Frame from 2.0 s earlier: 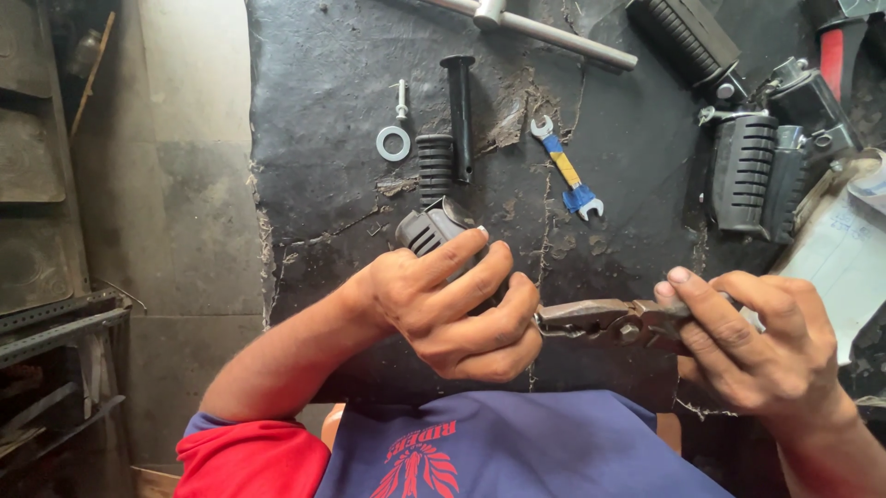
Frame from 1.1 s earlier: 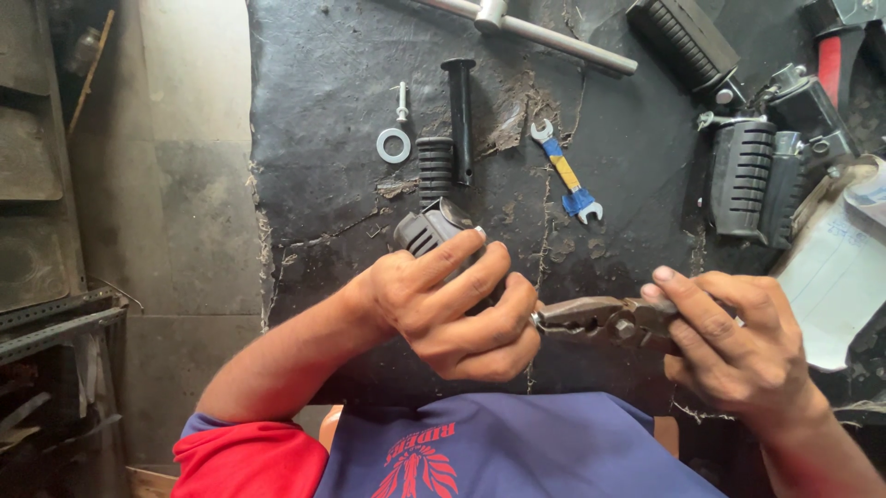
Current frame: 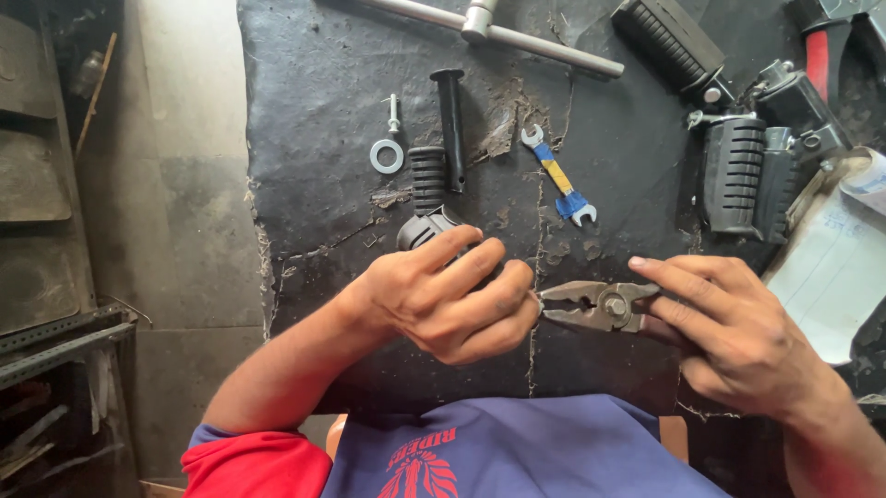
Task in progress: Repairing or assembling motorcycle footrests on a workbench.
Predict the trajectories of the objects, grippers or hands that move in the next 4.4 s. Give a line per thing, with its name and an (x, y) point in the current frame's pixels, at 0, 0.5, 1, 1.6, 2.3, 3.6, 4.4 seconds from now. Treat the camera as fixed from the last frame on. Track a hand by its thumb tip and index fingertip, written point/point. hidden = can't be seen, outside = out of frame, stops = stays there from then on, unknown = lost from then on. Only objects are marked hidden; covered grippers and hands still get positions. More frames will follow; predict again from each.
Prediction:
black ribbed rubber footrest: (440, 241) (493, 278) (497, 312) (510, 314) (493, 307) (484, 286) (487, 265)
rusty pliers with dark red handles: (633, 310) (632, 305) (601, 329) (623, 332) (602, 323) (641, 297) (621, 282)
silver flat washer: hidden (487, 279) (488, 317) (516, 296) (490, 307) (484, 291) (490, 265)
left hand: (518, 300)/(526, 290) (529, 312)/(531, 285) (534, 314)/(517, 279) (538, 325)/(519, 299) (529, 321)/(515, 277) (521, 294)/(524, 254) (519, 283)/(528, 243)
right hand: (655, 327)/(654, 304) (602, 364)/(608, 353) (641, 414)/(579, 357) (655, 358)/(617, 324) (633, 358)/(606, 343) (697, 353)/(636, 267) (690, 340)/(631, 290)

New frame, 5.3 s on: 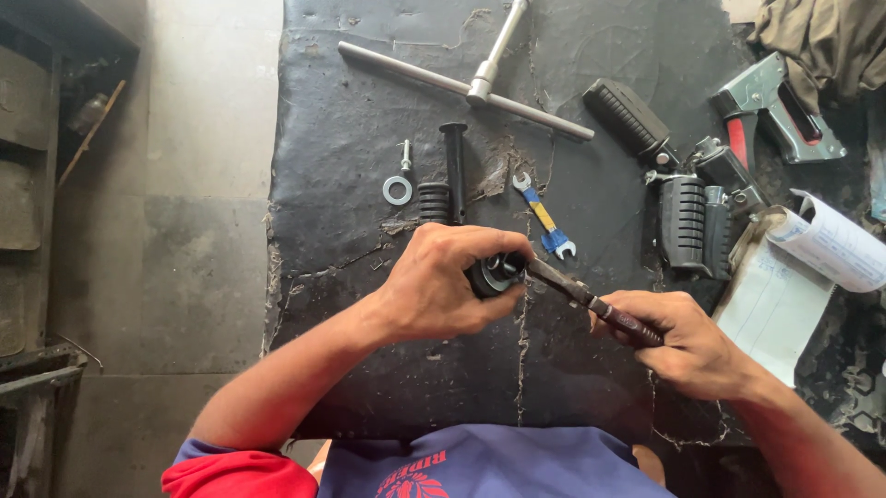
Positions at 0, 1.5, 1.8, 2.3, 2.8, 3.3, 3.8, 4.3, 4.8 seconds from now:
black ribbed rubber footrest: (491, 275) (506, 264) (513, 266) (524, 283) (509, 271) (519, 273) (520, 265) (516, 267) (539, 276)
rusty pliers with dark red handles: (592, 302) (606, 230) stops
silver pivot pin: hidden (510, 257) (518, 260) (531, 274) (513, 263) (522, 269) (517, 265) (514, 266) (535, 271)
silver flat washer: (496, 275) (508, 269) (514, 271) (524, 288) (510, 273) (519, 279) (510, 263) (513, 276) (541, 282)
left hand: (518, 289)/(528, 256) (539, 291)/(538, 244) (530, 289)/(539, 234) (544, 300)/(541, 240) (535, 290)/(530, 245) (529, 302)/(543, 217) (517, 281)/(544, 210) (502, 263)/(524, 229) (539, 281)/(529, 263)
right hand: (643, 351)/(599, 324) (552, 286)/(547, 276) (536, 284)/(538, 266) (540, 285)/(534, 270) (561, 288)/(559, 288) (543, 289)/(549, 259) (527, 285)/(543, 258) (527, 278)/(543, 261) (574, 244)/(564, 242)

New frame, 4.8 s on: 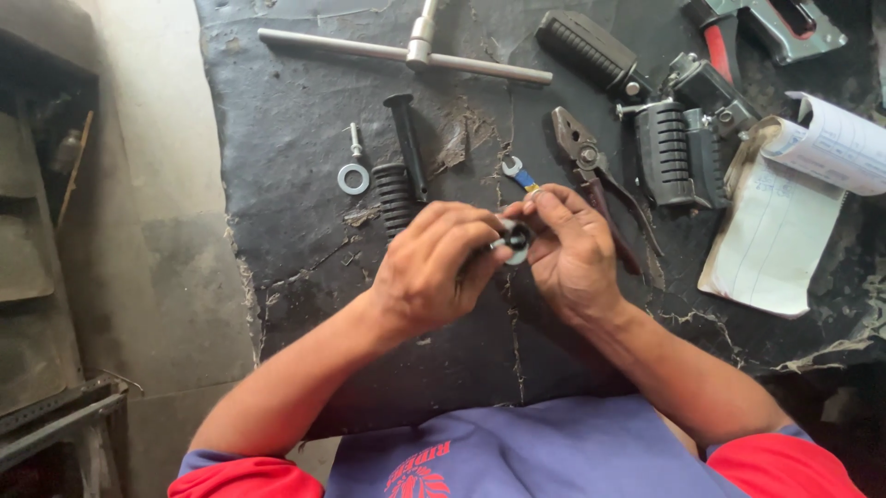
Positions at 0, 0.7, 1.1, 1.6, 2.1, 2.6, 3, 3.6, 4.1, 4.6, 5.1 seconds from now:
black ribbed rubber footrest: (509, 245) (507, 270) (510, 274) (507, 279) (517, 273) (540, 255) (522, 260) stops
silver pivot pin: (501, 242) (507, 214) (505, 217) (510, 217) (490, 211) (514, 229) (516, 243) (521, 245) (518, 254) (525, 274) (532, 291)
silver flat washer: (515, 249) (532, 260) (531, 261) (536, 267) (543, 252) (546, 242) (548, 234) (551, 222) stops
thin metal cotter pin: hidden hidden hidden hidden hidden (528, 232) (535, 229) hidden hidden (539, 265) (543, 281)
left hand: (509, 251)/(492, 235) (499, 236)/(486, 228) (507, 249)/(491, 235) (489, 231)/(492, 210) (474, 214)/(483, 211) (501, 269)/(512, 253) (499, 265)/(501, 258) (513, 282)/(514, 273) (496, 285)/(504, 276) (478, 311)/(503, 296) (497, 332)/(511, 322)
right hand: (552, 198)/(540, 198) (538, 201)/(526, 203) (534, 200)/(520, 204) (533, 217)/(519, 207) (533, 203)/(529, 192) (533, 235)/(537, 221) (545, 232)/(566, 211) (527, 233)/(560, 218) (539, 254)/(572, 228) (545, 278)/(567, 248) (558, 303)/(550, 264)

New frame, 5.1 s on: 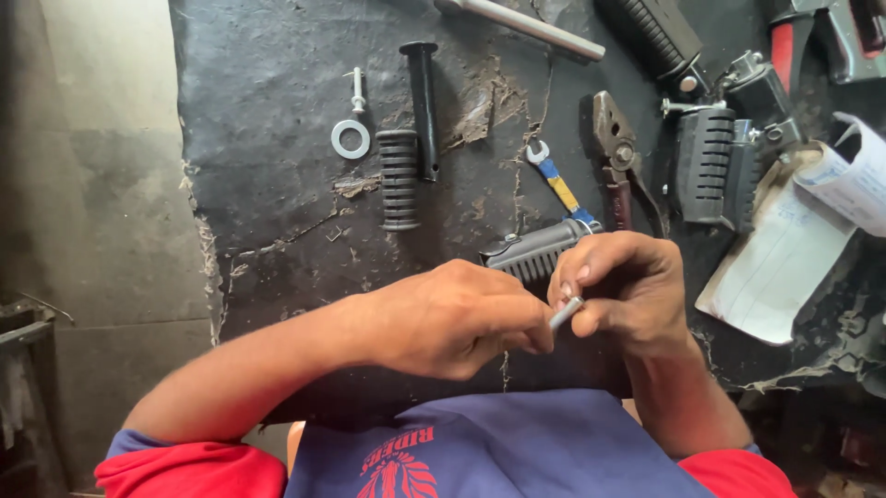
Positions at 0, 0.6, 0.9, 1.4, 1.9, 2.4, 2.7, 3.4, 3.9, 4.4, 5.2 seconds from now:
black ribbed rubber footrest: (536, 255) (536, 255) (536, 255) (536, 255) (536, 255) (536, 255) (536, 255) (536, 255) (536, 255) (548, 272) (542, 280)
silver pivot pin: (563, 314) (556, 294) (555, 316) (556, 323) (555, 311) (555, 315) (554, 320) (548, 326) (546, 301) (530, 200) (532, 222)
thin metal cotter pin: (576, 302) (573, 293) (568, 302) (562, 316) (564, 301) (563, 302) (562, 302) (559, 309) (571, 296) (539, 190) hidden
left hand: (517, 354)/(539, 349) (515, 328)/(526, 317) (512, 352)/(523, 335) (507, 357)/(499, 339) (503, 352)/(497, 336) (507, 356)/(505, 340) (513, 369)/(519, 344) (514, 377)/(512, 356) (511, 350)/(512, 337) (491, 248)/(509, 226) (489, 265)/(517, 235)
right hand: (590, 331)/(586, 283) (578, 315)/(557, 273) (571, 338)/(549, 300) (574, 353)/(556, 308) (572, 336)/(558, 297) (577, 337)/(555, 292) (576, 339)/(546, 291) (578, 347)/(541, 304) (586, 343)/(544, 279) (572, 298)/(589, 238) (555, 224)/(548, 223)

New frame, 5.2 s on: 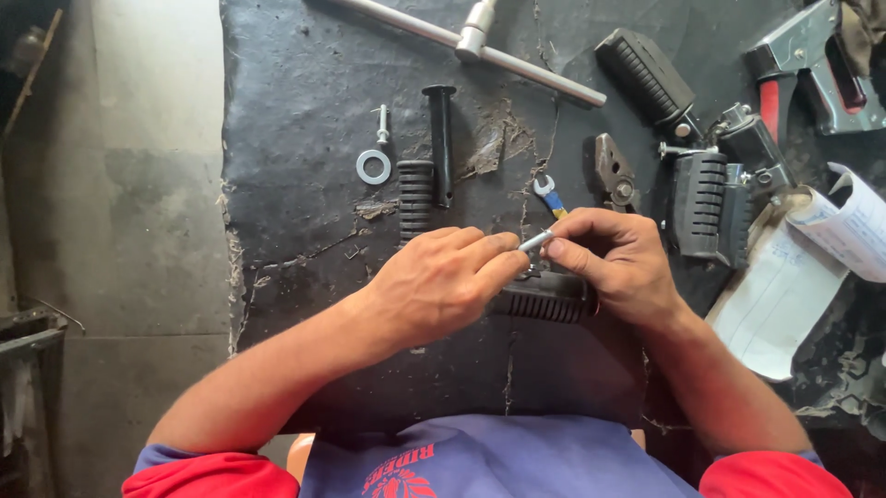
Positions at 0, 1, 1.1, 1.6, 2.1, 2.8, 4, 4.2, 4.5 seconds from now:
black ribbed rubber footrest: (541, 296) (549, 315) (552, 316) (581, 277) (550, 272) (548, 255) (492, 203) (490, 208) (491, 215)
small spanner with blue and yellow tape: (558, 212) (558, 212) (558, 212) (558, 212) (558, 212) (558, 212) (576, 265) (576, 273) (607, 272)
silver pivot pin: (534, 242) (551, 149) (556, 150) (552, 142) stops
silver flat washer: hidden hidden hidden (632, 280) (575, 265) (630, 230) (546, 263) stops
left hand: (493, 281)/(519, 254) (520, 178)/(528, 165) (521, 174)/(527, 165) (548, 327)/(559, 241) (525, 300)/(527, 248) (515, 288)/(523, 221) (469, 153)/(539, 173) (476, 158)/(536, 183) (487, 159)/(531, 201)
right hand: (554, 247)/(547, 245) (554, 344)/(559, 285) (554, 346)/(559, 284) (574, 323)/(605, 257) (585, 301)/(594, 238) (625, 239)/(645, 194) (576, 290)/(589, 268) (580, 288)/(590, 271) (602, 286)/(611, 255)

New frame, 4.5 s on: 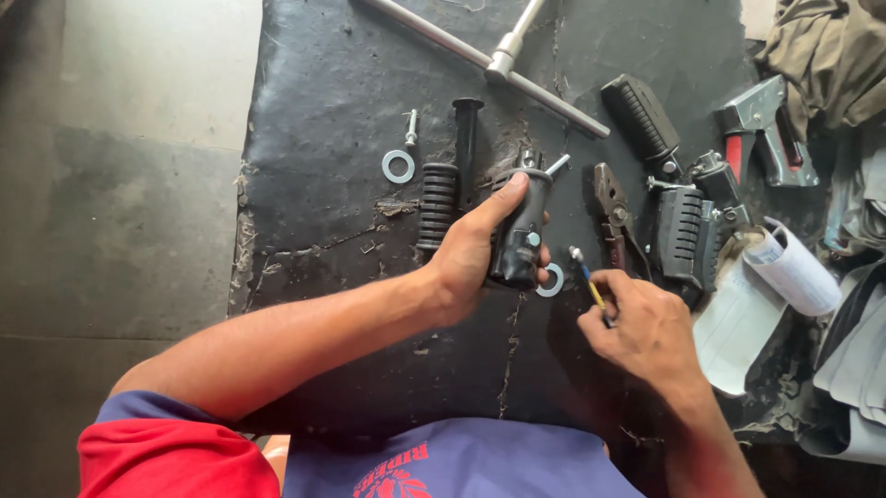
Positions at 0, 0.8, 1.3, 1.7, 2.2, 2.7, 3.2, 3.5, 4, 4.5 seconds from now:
black ribbed rubber footrest: (521, 225) (528, 227) (539, 249) (547, 282) (531, 257) (522, 238) (523, 241) (547, 284) (529, 248) (527, 243)
small spanner with blue and yellow tape: (595, 292) (577, 274) (589, 296) (582, 298) (625, 228) (567, 284) (568, 283) (602, 274) (583, 295) (569, 308)
left hand: (516, 175)/(545, 219) (518, 178)/(554, 233) (539, 197)/(561, 253) (556, 221)/(560, 296) (528, 200)/(555, 269) (509, 195)/(546, 257) (510, 200)/(546, 248) (545, 217)/(560, 293) (511, 204)/(553, 264) (518, 234)/(549, 255)
right hand: (591, 304)/(600, 277) (576, 291)/(578, 261) (579, 293)/(577, 266) (572, 292)/(585, 288) (590, 254)/(615, 239) (570, 305)/(571, 274) (565, 304)/(567, 271) (607, 285)/(577, 264) (580, 314)/(586, 286) (562, 320)/(573, 286)

